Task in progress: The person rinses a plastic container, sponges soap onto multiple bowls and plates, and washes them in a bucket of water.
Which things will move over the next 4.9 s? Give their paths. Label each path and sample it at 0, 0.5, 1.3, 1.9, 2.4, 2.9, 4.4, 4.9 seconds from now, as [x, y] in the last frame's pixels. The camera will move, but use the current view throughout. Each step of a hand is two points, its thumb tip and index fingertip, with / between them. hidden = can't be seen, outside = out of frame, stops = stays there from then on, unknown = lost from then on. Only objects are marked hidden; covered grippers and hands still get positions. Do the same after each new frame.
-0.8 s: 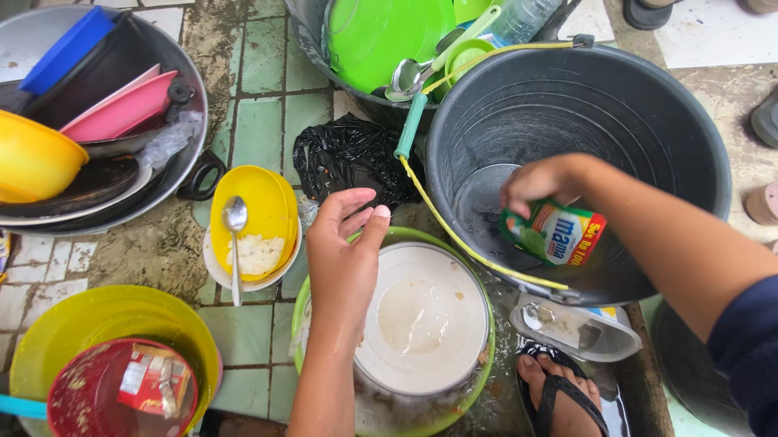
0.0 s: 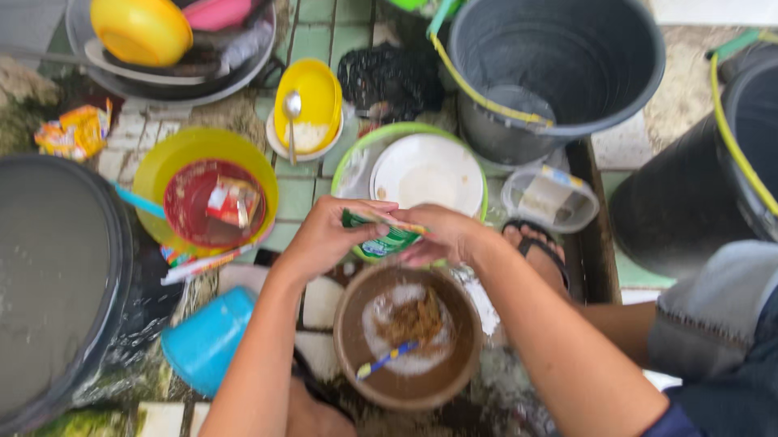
green dish soap pouch: [383, 234] [373, 316] [378, 348] [377, 345] [382, 341] [386, 338] [469, 15] [494, 103]
left hand: [381, 235]/[394, 215] [375, 328]/[383, 315] [377, 353]/[378, 348] [374, 353]/[378, 348] [378, 342]/[383, 336] [385, 346]/[384, 339] outside [366, 148]/[367, 137]
right hand: [400, 208]/[390, 218] [382, 317]/[377, 283] [379, 340]/[377, 317] [386, 341]/[380, 317] [385, 332]/[382, 309] [391, 318]/[388, 305] [536, 35]/[553, 17] [404, 235]/[386, 231]

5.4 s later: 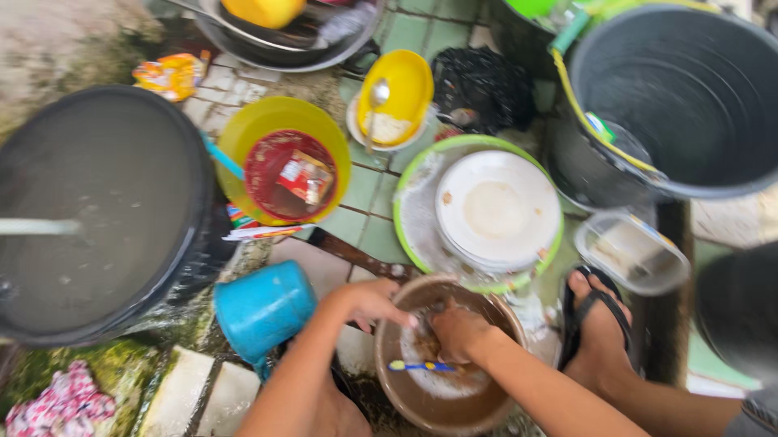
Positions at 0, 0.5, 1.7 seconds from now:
brown scrubbing sponge: [435, 339] [417, 349] [437, 338]
left hand: [410, 315]/[404, 302] [116, 184]/[126, 179] [405, 272]/[406, 286]
right hand: [441, 355]/[436, 318] [276, 222]/[281, 231] [437, 348]/[463, 325]

